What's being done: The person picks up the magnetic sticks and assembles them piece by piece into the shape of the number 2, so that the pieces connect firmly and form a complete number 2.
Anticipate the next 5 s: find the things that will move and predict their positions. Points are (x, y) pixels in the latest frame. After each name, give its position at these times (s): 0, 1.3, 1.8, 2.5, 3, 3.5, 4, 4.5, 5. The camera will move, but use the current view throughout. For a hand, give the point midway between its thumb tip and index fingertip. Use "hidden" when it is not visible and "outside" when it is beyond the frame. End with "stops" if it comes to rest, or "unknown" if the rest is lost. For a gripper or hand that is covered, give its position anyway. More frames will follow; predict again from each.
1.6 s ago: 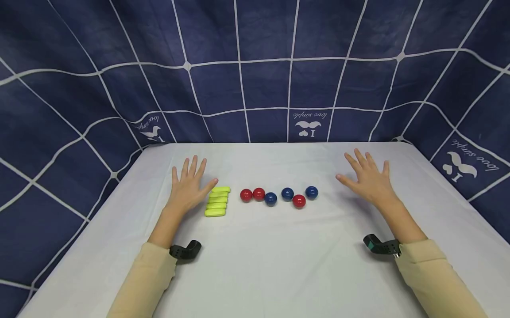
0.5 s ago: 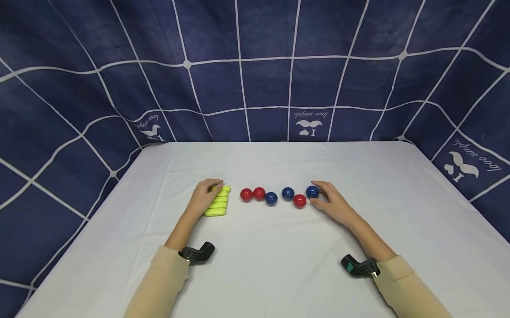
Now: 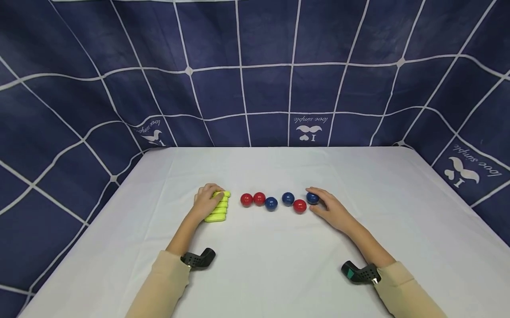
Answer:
yellow-green magnetic stick: (222, 193) (229, 185) (267, 209) (272, 215) (271, 214) (271, 218) (270, 219) (271, 222) (270, 224)
blue magnetic ball: (312, 198) (318, 196) (316, 198) (306, 199) (289, 217) (287, 217) (288, 218) (288, 223) (288, 223)
left hand: (219, 193) (228, 183) (268, 210) (271, 218) (272, 215) (271, 220) (272, 222) (267, 214) (249, 202)
right hand: (307, 199) (311, 196) (310, 197) (304, 195) (281, 219) (282, 218) (280, 222) (279, 226) (278, 227)

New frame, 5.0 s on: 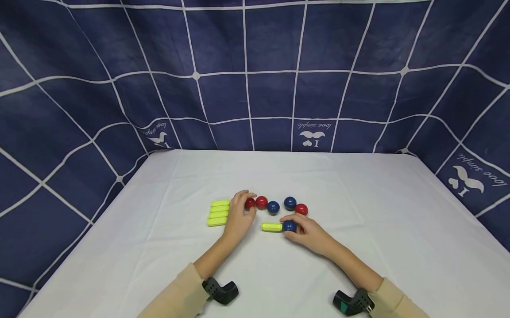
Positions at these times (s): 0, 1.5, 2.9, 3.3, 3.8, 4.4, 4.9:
red magnetic ball: (249, 203) (258, 223) stops
left hand: (252, 204) (260, 228) (261, 224) (262, 223) (229, 195) (223, 200) (222, 201)
right hand: (279, 230) (288, 233) (286, 222) stops

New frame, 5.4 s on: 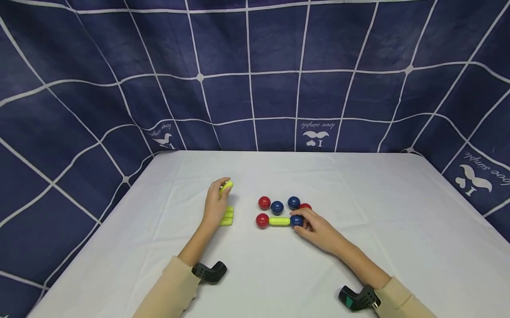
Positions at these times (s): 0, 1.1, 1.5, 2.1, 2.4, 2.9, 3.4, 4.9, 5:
yellow-green magnetic stick: (226, 186) (292, 246) (295, 244) (296, 241) stops
red magnetic ball: (264, 203) (264, 203) (264, 203) (264, 203) (264, 203) (264, 203) (264, 203) (266, 208) (273, 218)
left hand: (226, 184) (290, 240) (292, 239) (292, 236) (292, 236) (273, 214) (225, 203) (270, 210) (276, 221)

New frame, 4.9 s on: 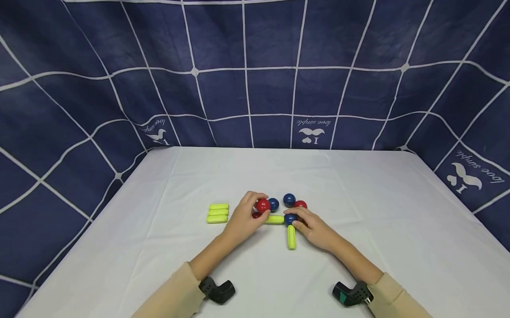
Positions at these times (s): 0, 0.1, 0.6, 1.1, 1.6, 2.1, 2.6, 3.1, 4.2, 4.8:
red magnetic ball: (262, 206) (269, 216) (282, 244) (287, 252) (289, 252) stops
left hand: (266, 207) (273, 219) (285, 248) (290, 258) (292, 257) (293, 256) (292, 256) (291, 252) (222, 209) (221, 201)
right hand: (285, 219) (285, 219) (288, 229) (286, 235) (286, 234) (285, 233) (290, 229) (288, 238) (284, 255) (283, 253)

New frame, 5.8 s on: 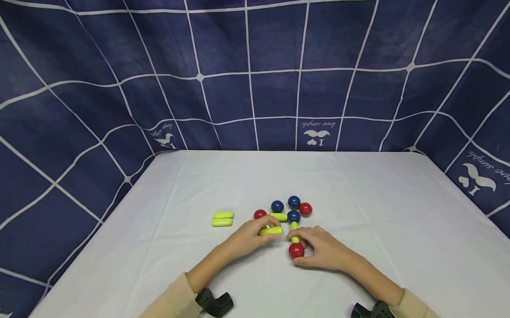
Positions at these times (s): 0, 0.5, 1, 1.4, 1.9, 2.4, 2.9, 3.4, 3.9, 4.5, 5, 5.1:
yellow-green magnetic stick: (271, 231) (273, 245) (276, 248) (277, 249) (277, 249) (276, 252) (276, 252) (276, 252) (276, 252) (278, 251) (281, 248) (281, 246)
blue magnetic ball: (277, 207) (277, 207) (277, 207) (277, 207) (277, 207) (277, 207) (277, 206) (277, 204) (269, 224) (263, 240) stops
left hand: (278, 234) (282, 252) (284, 255) (283, 256) (285, 256) (276, 228) (283, 204) (279, 205) (272, 226) (268, 245) stops

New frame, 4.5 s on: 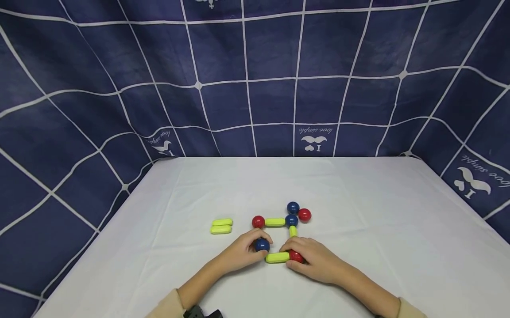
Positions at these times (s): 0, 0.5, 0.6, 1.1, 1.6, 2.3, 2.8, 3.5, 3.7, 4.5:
yellow-green magnetic stick: (275, 223) (275, 223) (275, 223) (277, 221) (275, 217) (275, 209) stops
yellow-green magnetic stick: (292, 232) (292, 232) (292, 232) (294, 229) (292, 224) (291, 217) stops
yellow-green magnetic stick: (277, 257) (281, 253) (281, 252) (281, 252) (279, 249) (276, 238) stops
yellow-green magnetic stick: (222, 222) (222, 222) (222, 222) (222, 222) (222, 222) (222, 222) (222, 221) (215, 201) (211, 196) (249, 245)
blue magnetic ball: (292, 221) (292, 221) (292, 221) (293, 219) (291, 215) (290, 209) stops
red magnetic ball: (258, 222) (258, 222) (258, 222) (260, 221) (259, 217) (259, 209) stops
red magnetic ball: (296, 256) (300, 254) (300, 254) (300, 252) (297, 248) (295, 239) (294, 238) (294, 238) (294, 238) hidden
blue magnetic ball: (292, 208) (292, 208) (292, 208) (293, 207) (291, 204) (283, 200) stops
left hand: (267, 251) (267, 256) (267, 255) (268, 256) (267, 253) (224, 211) (225, 222) (212, 200) (210, 193) (251, 238)
right hand: (280, 261) (283, 261) (283, 260) (284, 258) (286, 254) (284, 246) (283, 244) (283, 243) (283, 243) (267, 241)

